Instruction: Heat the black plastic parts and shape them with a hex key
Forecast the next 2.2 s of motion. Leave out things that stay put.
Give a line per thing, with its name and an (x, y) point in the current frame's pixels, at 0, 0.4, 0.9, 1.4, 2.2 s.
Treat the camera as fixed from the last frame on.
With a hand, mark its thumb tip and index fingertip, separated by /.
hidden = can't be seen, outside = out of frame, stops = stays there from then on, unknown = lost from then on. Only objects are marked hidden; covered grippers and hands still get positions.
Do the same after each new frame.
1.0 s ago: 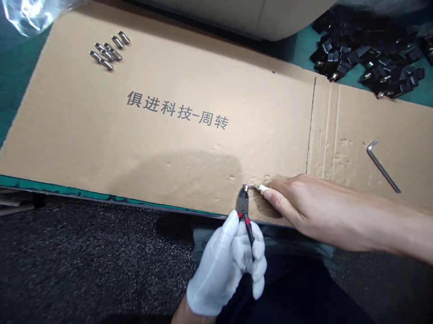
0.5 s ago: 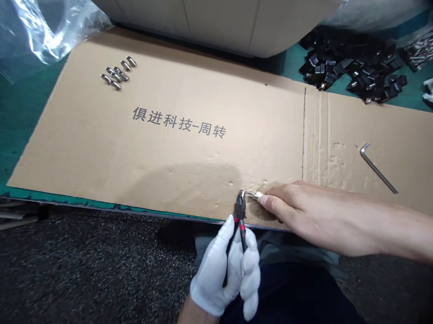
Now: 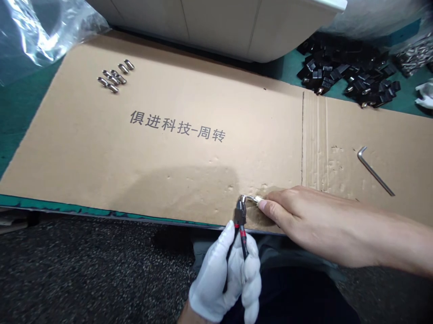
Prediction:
left hand: (234, 226)/(252, 254) (234, 227)/(247, 262) (234, 227)/(245, 253) (233, 229)/(239, 251) (235, 230)/(239, 253)
right hand: (261, 201)/(271, 229) (261, 202)/(278, 229) (259, 203)/(277, 227) (264, 206)/(271, 208) (257, 211)/(269, 213)

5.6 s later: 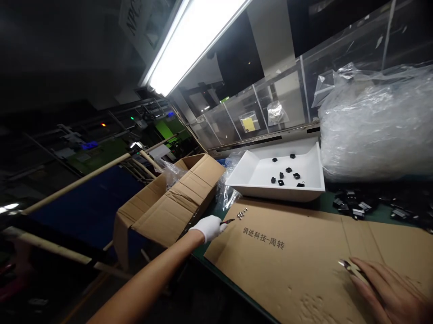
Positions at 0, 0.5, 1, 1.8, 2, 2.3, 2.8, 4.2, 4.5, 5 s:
red and black pliers: (227, 221) (231, 216) (227, 216) (229, 214) (235, 213) (255, 240) (253, 244) hidden hidden hidden
cream-handled cutters: hidden (346, 269) (347, 270) (343, 267) (353, 272) (346, 292) outside (349, 292) (349, 294) (353, 293)
left hand: (226, 228)/(222, 224) (230, 224)/(227, 218) (228, 221)/(226, 213) (230, 215)/(237, 203) (229, 214)/(234, 211) (250, 248)/(251, 244) (251, 256)/(254, 248) (364, 201)/(352, 193) (361, 205)/(349, 195) (365, 201)/(353, 196)

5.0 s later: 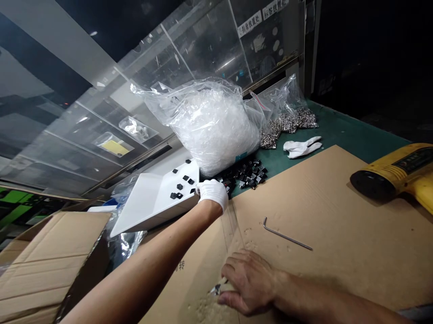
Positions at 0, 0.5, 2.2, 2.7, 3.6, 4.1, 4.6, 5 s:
red and black pliers: hidden (216, 194) (193, 304) (186, 295) (189, 270) stops
cream-handled cutters: (221, 288) (224, 275) (219, 270) (219, 270) hidden hidden hidden hidden
black plastic plug part: hidden (223, 187) (201, 286) (195, 279) (198, 258) stops
yellow heat gun: (402, 168) (402, 168) (402, 168) (370, 195) (329, 230) stops
left hand: (222, 196)/(219, 193) (218, 200)/(210, 200) (198, 307)/(203, 296) (192, 295)/(196, 287) (193, 269)/(193, 262) stops
right hand: (219, 307)/(225, 281) (229, 288)/(230, 274) unknown

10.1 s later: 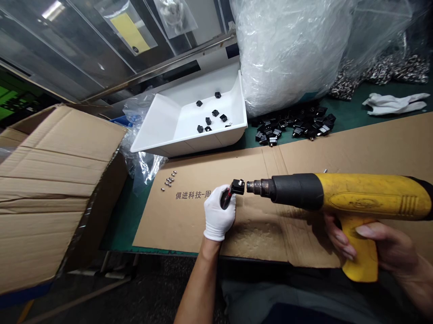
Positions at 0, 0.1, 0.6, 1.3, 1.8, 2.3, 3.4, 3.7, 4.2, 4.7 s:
red and black pliers: (227, 194) (227, 195) (227, 194) (227, 195) (221, 203) (236, 207) (239, 212) (240, 214) stops
black plastic plug part: (237, 186) (238, 186) (238, 186) (237, 186) (225, 190) (233, 194) (234, 197) (236, 200) stops
left hand: (233, 194)/(231, 187) (233, 195)/(231, 187) (233, 194)/(231, 188) (233, 195)/(231, 188) (234, 200)/(235, 201) (248, 214)/(249, 218) (245, 228)/(254, 237) (245, 231)/(255, 240) (242, 234)/(254, 242) (242, 234)/(253, 244)
right hand: (364, 231)/(330, 224) (364, 231)/(330, 224) (361, 230)/(330, 224) (361, 230)/(331, 224) (364, 232)/(332, 226) (364, 236)/(336, 235) unknown

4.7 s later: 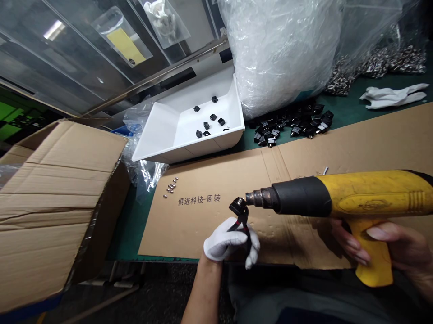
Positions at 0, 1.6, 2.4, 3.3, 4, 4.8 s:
red and black pliers: (243, 221) (244, 220) hidden (230, 198) stops
black plastic plug part: (237, 206) (240, 206) hidden (245, 190) (247, 190) (248, 189)
right hand: (375, 235)/(341, 233) (375, 235)/(348, 241) (375, 225)/(339, 219) (374, 224)/(338, 218) (374, 225)/(341, 222) (374, 227)/(342, 223)

